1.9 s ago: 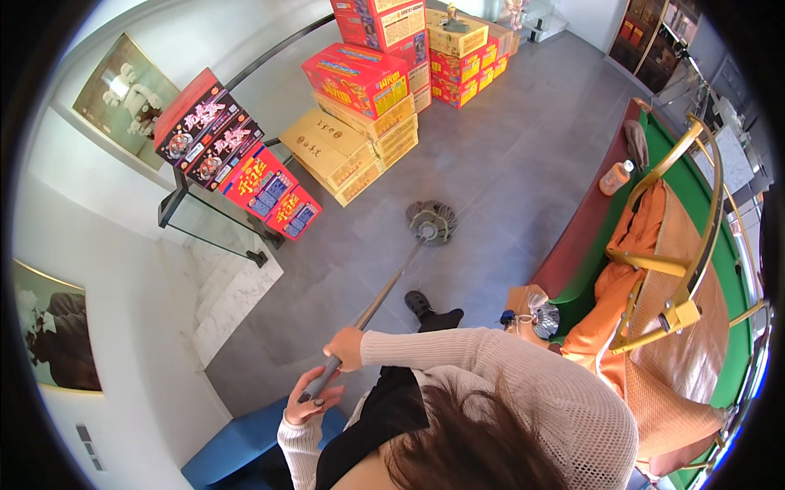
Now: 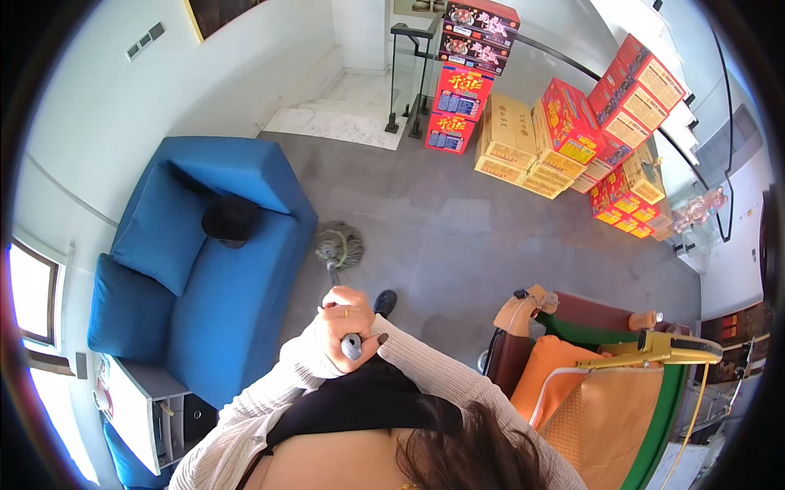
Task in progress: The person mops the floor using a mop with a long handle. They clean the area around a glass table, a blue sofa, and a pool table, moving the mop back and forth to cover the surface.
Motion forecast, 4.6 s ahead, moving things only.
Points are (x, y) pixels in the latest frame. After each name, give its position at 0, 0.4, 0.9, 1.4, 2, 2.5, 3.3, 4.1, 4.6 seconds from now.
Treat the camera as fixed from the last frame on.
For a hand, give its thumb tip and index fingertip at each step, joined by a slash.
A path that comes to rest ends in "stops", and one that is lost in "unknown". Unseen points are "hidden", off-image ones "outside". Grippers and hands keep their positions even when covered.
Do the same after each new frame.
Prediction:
long-handled mop with round gray head: (335, 274) (330, 328) (358, 371) (304, 414) (198, 407) (228, 403) (371, 392) (265, 398) (240, 388)
left hand: (374, 340)/(360, 340) (364, 385)/(347, 383) (304, 413)/(294, 404) (255, 443)/(244, 436) (224, 463)/(213, 460) (224, 456)/(217, 449) (323, 414)/(318, 411) (217, 408)/(217, 413) (252, 443)/(242, 442)
right hand: (343, 322)/(340, 315) (386, 384)/(353, 376) (320, 362)/(331, 361) (274, 397)/(285, 397) (215, 431)/(217, 425) (229, 410)/(236, 405) (344, 371)/(350, 372) (235, 374)/(239, 366) (250, 391)/(258, 390)

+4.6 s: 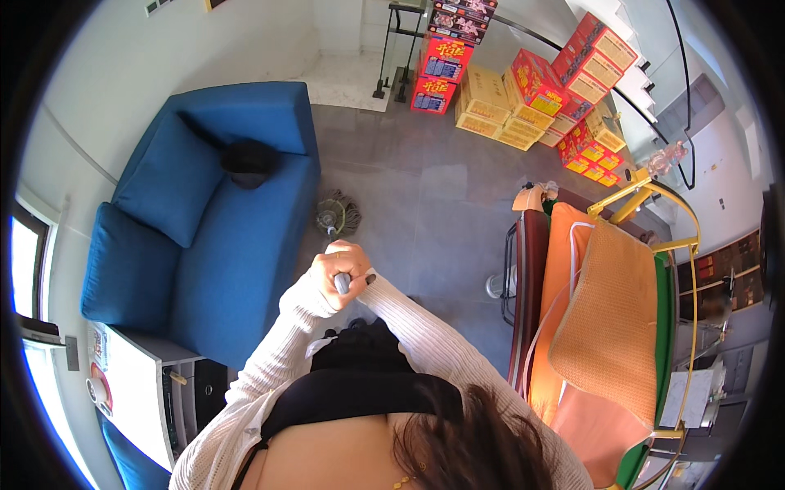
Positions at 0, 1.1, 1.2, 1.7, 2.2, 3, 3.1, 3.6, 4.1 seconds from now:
long-handled mop with round gray head: (332, 235) (426, 257) (423, 255) (362, 228) (372, 236) (372, 217) (372, 218) (353, 272) (349, 233)
left hand: (362, 280)/(351, 281) (382, 291)/(383, 289) (378, 289)/(378, 288) (363, 287)/(358, 287) (363, 296)/(371, 270) (398, 244)/(399, 234) (404, 241)/(402, 233) (410, 266)/(404, 264) (393, 239)/(390, 239)
right hand: (323, 264)/(332, 262) (381, 276)/(395, 261) (375, 275)/(388, 258) (344, 262)/(350, 248) (384, 273)/(374, 276) (406, 261)/(406, 252) (421, 255)/(420, 244) (465, 224)/(463, 240) (413, 249)/(401, 242)

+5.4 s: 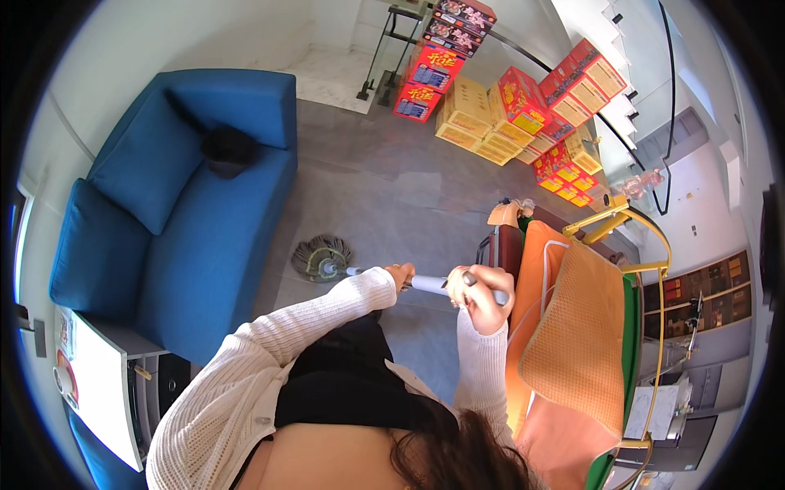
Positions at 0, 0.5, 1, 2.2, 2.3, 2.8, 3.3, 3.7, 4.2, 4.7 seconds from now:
long-handled mop with round gray head: (356, 272) (395, 220) (402, 233) (435, 261) (438, 254) (456, 245) (446, 300) (441, 315) (461, 310) (477, 289)
left hand: (400, 287)/(408, 275) (392, 264)/(401, 241) (407, 280)/(416, 259) (419, 297)/(431, 284) (419, 289)/(430, 275) (413, 282)/(423, 268) (438, 334)/(449, 323) (438, 352)/(443, 349) (442, 347)/(447, 345) (453, 320)/(455, 320)
right hand: (465, 278)/(469, 299) (390, 266)/(394, 264) (410, 277)/(412, 277) (422, 324)/(427, 322) (421, 310)/(424, 308) (442, 286)/(443, 287) (482, 351)/(488, 359) (479, 393)/(483, 398) (485, 397)/(485, 395) (466, 360)/(473, 354)

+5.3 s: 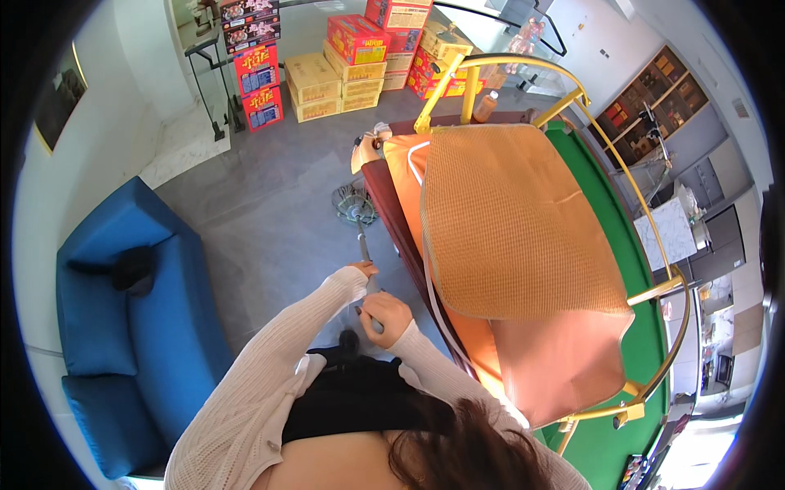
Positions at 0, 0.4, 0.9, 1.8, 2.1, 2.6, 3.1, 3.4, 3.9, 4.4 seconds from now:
long-handled mop with round gray head: (363, 247) (371, 298) (397, 379) (470, 435) (430, 427) (349, 417) (304, 425) (348, 436) (467, 460) (463, 471)
left hand: (366, 286)/(375, 273) (372, 325)/(379, 317) (391, 388)/(397, 381) (473, 439)/(472, 436) (434, 427)/(437, 420) (359, 410)/(354, 405) (325, 414)/(335, 402) (379, 418)/(386, 409) (470, 449)/(476, 449) (462, 455)/(464, 454)
right hand: (366, 311)/(371, 312) (365, 378)/(375, 384) (379, 463)/(389, 468) outside outside (367, 484)/(374, 487) (377, 466)/(381, 472) (447, 480)/(449, 483) outside outside

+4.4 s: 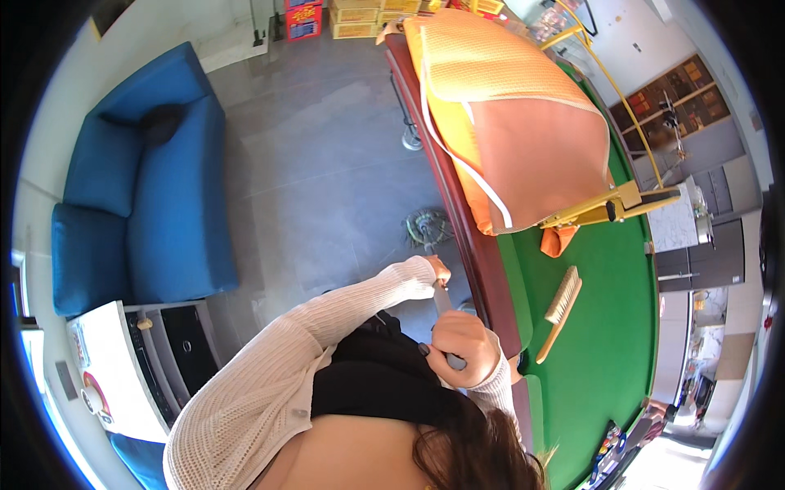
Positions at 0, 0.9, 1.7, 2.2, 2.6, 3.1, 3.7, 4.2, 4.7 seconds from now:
long-handled mop with round gray head: (434, 260) (231, 297) (372, 342) (460, 366) (389, 373) (280, 415) (264, 450) (312, 464) (402, 415)
left hand: (435, 282)/(438, 283) (275, 299)/(272, 299) (386, 330)/(392, 328) (460, 347)/(457, 344) (407, 347)/(404, 338) (304, 383)/(302, 379) (292, 419)/(289, 413) (349, 425)/(348, 419) (411, 385)/(412, 378)
right hand: (430, 346)/(449, 352) (275, 369)/(279, 371) (402, 467)/(421, 467) (465, 489)/outside (458, 464)/(463, 467) (364, 474)/(357, 477) (353, 489)/(340, 487) outside outside

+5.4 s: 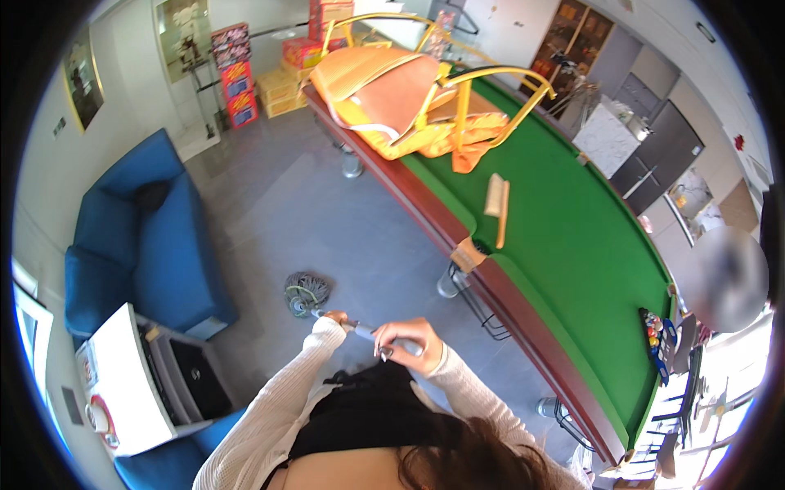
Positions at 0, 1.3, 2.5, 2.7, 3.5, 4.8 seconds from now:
long-handled mop with round gray head: (329, 316) (426, 346) (389, 415) (397, 431) (482, 367) (468, 371)
left hand: (347, 326)/(343, 323) (428, 351)/(427, 350) (392, 403)/(391, 398) (402, 413)/(401, 409) (473, 368)/(473, 366) (451, 368)/(444, 368)
right hand: (385, 349)/(386, 350) (513, 395)/(523, 386) (494, 423)/(495, 420) (503, 419)/(503, 419) (571, 409)/(578, 405) (541, 396)/(542, 400)

